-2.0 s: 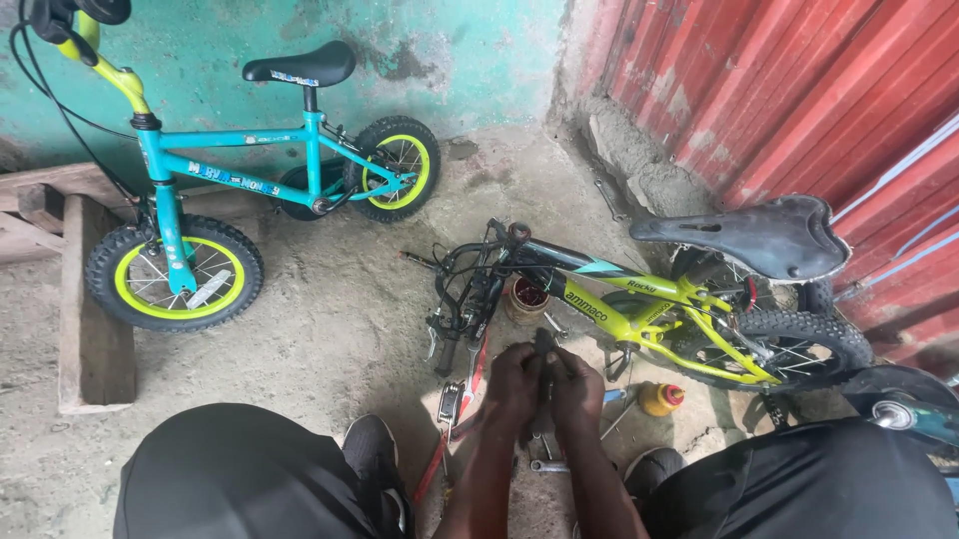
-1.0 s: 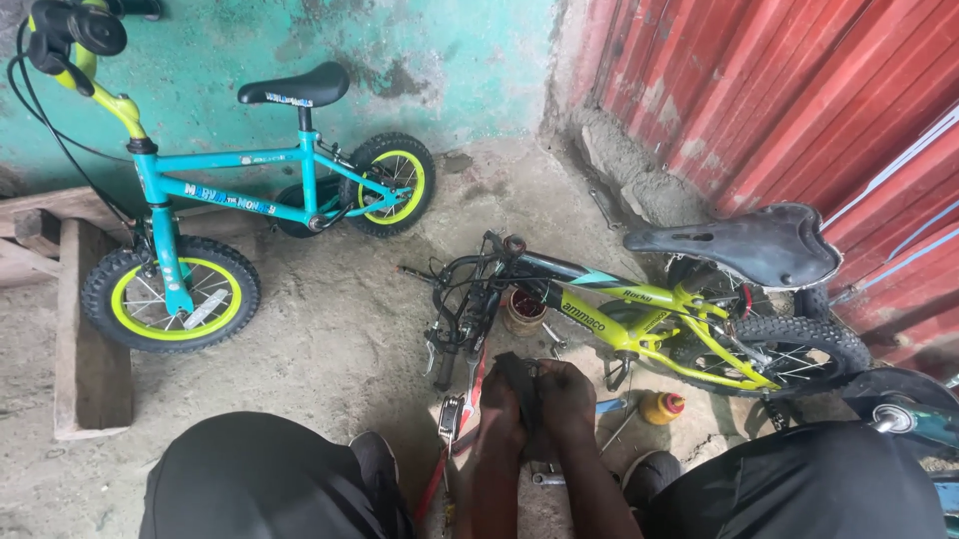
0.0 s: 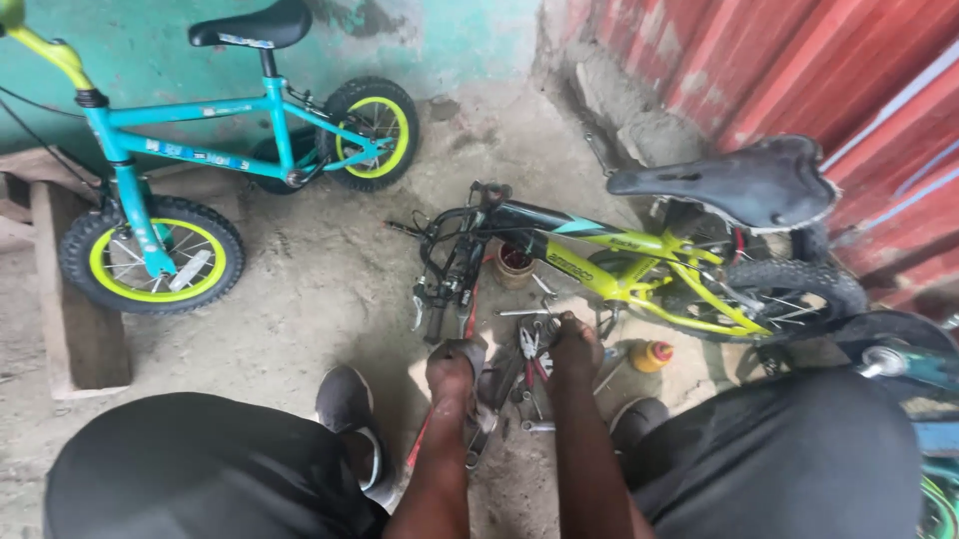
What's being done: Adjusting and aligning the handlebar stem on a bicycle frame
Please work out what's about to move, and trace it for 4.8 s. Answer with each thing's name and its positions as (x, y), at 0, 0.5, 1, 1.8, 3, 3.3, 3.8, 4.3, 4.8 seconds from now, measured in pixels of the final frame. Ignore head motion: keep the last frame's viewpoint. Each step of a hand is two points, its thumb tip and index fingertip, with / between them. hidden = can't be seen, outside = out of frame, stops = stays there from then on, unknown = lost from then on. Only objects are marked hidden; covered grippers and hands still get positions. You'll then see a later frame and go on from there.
dark cloth rag: (477, 374) (467, 349) (436, 339) stops
black threaded headset ring: hidden hidden (488, 358) hidden (477, 185) (471, 178) (477, 175) (482, 175) (507, 153)
left hand: (458, 343)/(455, 344) (439, 321)/(449, 321) (473, 344)/(482, 340) (475, 354)/(483, 353) (450, 182)/(459, 176) (453, 179)/(460, 159) (467, 178)/(473, 162) (461, 178)/(473, 171) (434, 207)/(452, 199)
right hand: (572, 317)/(565, 322) (567, 321)/(558, 325) (502, 356)/(494, 348) (512, 390)/(517, 391) (482, 192)/(468, 176) (479, 184)/(469, 167) (478, 175)/(476, 173) (485, 186)/(475, 160) (507, 167)/(501, 139)

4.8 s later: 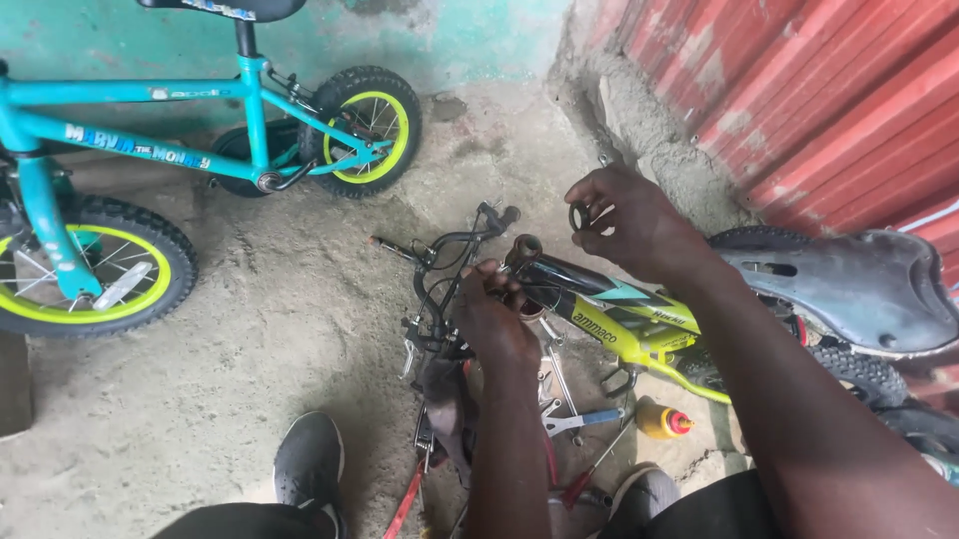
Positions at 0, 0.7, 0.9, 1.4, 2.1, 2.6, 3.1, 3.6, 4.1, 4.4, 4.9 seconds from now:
black threaded headset ring: (578, 217) (531, 238) (528, 242) (526, 245) (521, 250) (524, 247) (523, 248) (522, 247) (520, 249) (522, 249) (530, 249)
yellow-green and black bicycle frame: (641, 332) (641, 332) (633, 339) stops
left hand: (468, 269)/(493, 262) (527, 281)/(509, 250) (525, 282)/(509, 251) (526, 283)/(508, 253) (529, 285)/(508, 252) (525, 287)/(506, 253) (524, 291)/(504, 255) (523, 290)/(506, 254) (522, 286)/(505, 254) (494, 291)/(480, 262) (498, 273)/(493, 278)
right hand: (576, 237)/(570, 197) (539, 255)/(522, 222) (536, 256)/(517, 231) (535, 260)/(512, 237) (517, 238)/(546, 247) (531, 260)/(522, 235) (525, 256)/(525, 240) (513, 255)/(544, 247) (512, 231)/(557, 257) (550, 237)/(545, 216) (544, 264)/(514, 232)

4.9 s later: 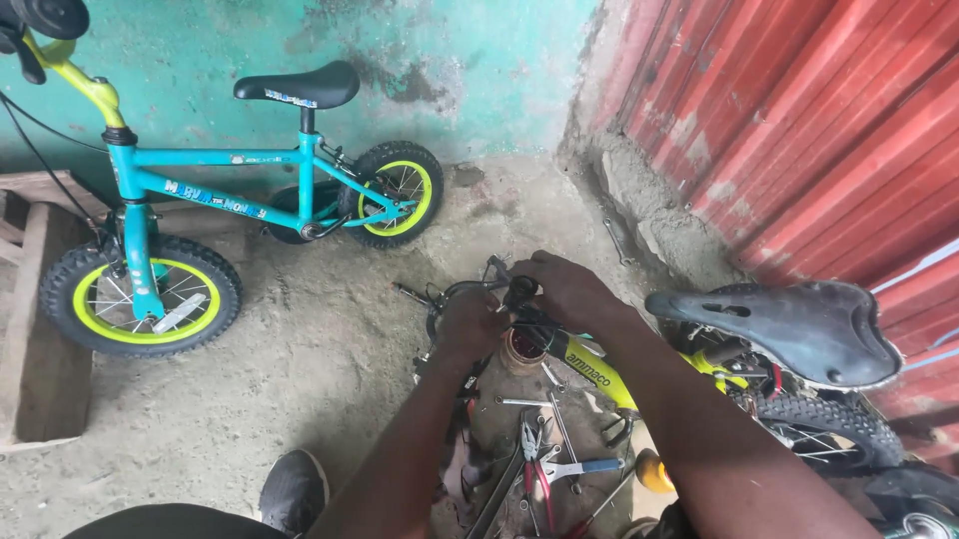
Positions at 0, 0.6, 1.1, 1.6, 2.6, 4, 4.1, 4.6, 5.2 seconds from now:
left hand: (498, 310)/(494, 314) (526, 309)/(513, 297) (531, 311)/(518, 295) (537, 311)/(523, 298) (533, 313)/(522, 297) stops
right hand: (534, 300)/(510, 273) (523, 306)/(527, 280) (523, 306)/(528, 273) (521, 305)/(517, 276) (523, 289)/(543, 293) (516, 292)/(541, 291) (522, 308)/(520, 270) (528, 291)/(545, 293) (531, 299)/(541, 295)

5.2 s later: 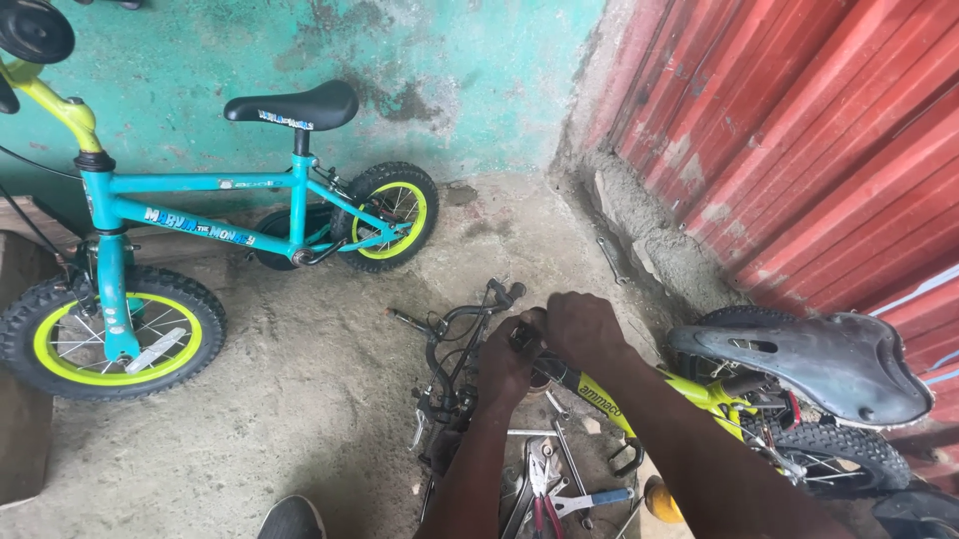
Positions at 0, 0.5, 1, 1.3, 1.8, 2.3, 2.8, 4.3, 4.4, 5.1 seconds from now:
right hand: (549, 324)/(558, 319) (534, 335)/(545, 301) (536, 326)/(544, 310) (541, 329)/(539, 309) (553, 321)/(556, 310) (532, 333)/(535, 303) (535, 326)/(539, 311) (535, 328)/(533, 306) (534, 325)/(541, 310) (538, 332)/(535, 304)

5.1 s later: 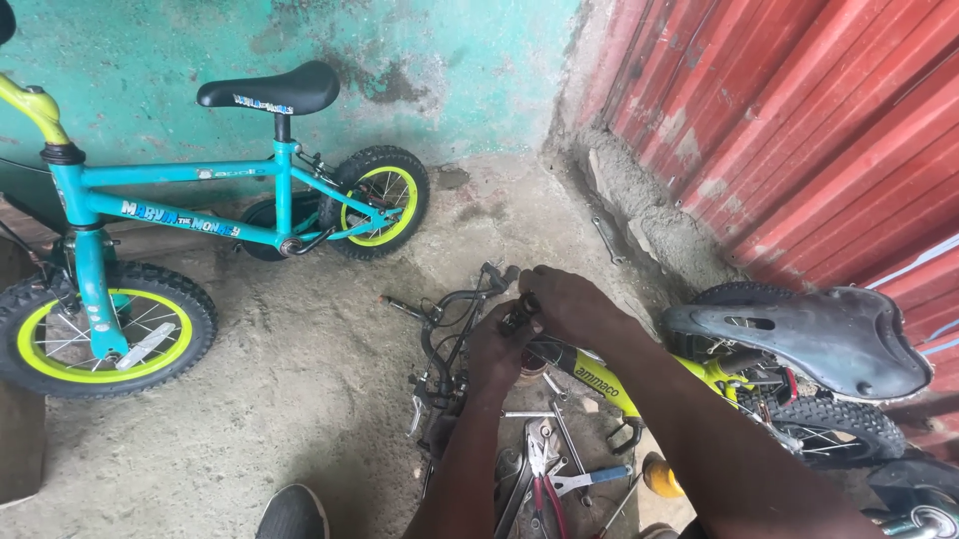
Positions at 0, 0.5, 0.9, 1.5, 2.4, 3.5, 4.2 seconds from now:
yellow-green and black bicycle frame: (620, 392) (623, 391) (622, 392) (657, 371) (649, 380) (635, 369) (642, 369)
right hand: (533, 319)/(530, 290) (534, 311)/(544, 296) (526, 310)/(542, 301) (542, 308)/(546, 300) (537, 321)/(545, 299) (514, 313)/(525, 292) (519, 303)/(534, 300)

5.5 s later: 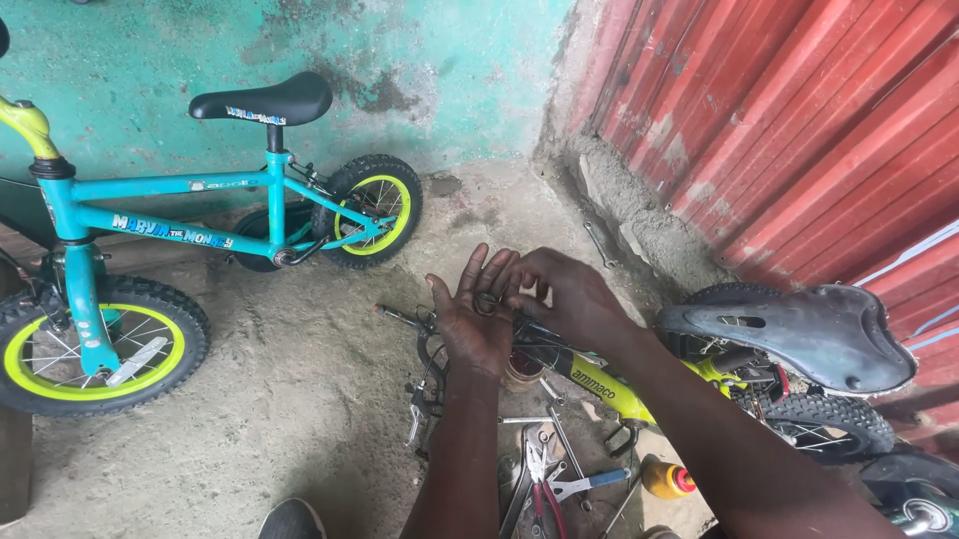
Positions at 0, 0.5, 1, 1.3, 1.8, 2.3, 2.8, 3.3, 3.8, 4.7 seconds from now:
thin metal washer ring: (487, 302) (504, 289) (535, 278) (552, 271) (548, 280) (525, 284) (522, 280) (531, 279) (524, 271) (549, 255)
metal headset locknut: (484, 305) (500, 301) (489, 298) (484, 297) (485, 290) hidden hidden hidden (499, 285) (481, 288)
left hand: (420, 277)/(481, 247) (454, 269)/(500, 245) (441, 269)/(496, 241) (485, 286)/(490, 271) (478, 281)/(491, 264) (510, 270)/(524, 251) (517, 279)/(515, 271) (529, 284)/(528, 276) (532, 279)/(512, 243) (494, 282)/(497, 264)
right hand: (517, 300)/(511, 272) (521, 286)/(512, 274) (511, 285)/(501, 267) (552, 274)/(539, 265) (537, 286)/(535, 280) (530, 286)/(523, 291) (532, 276)/(523, 270) (539, 269)/(535, 262) (538, 275)/(529, 248) (549, 269)/(541, 251)

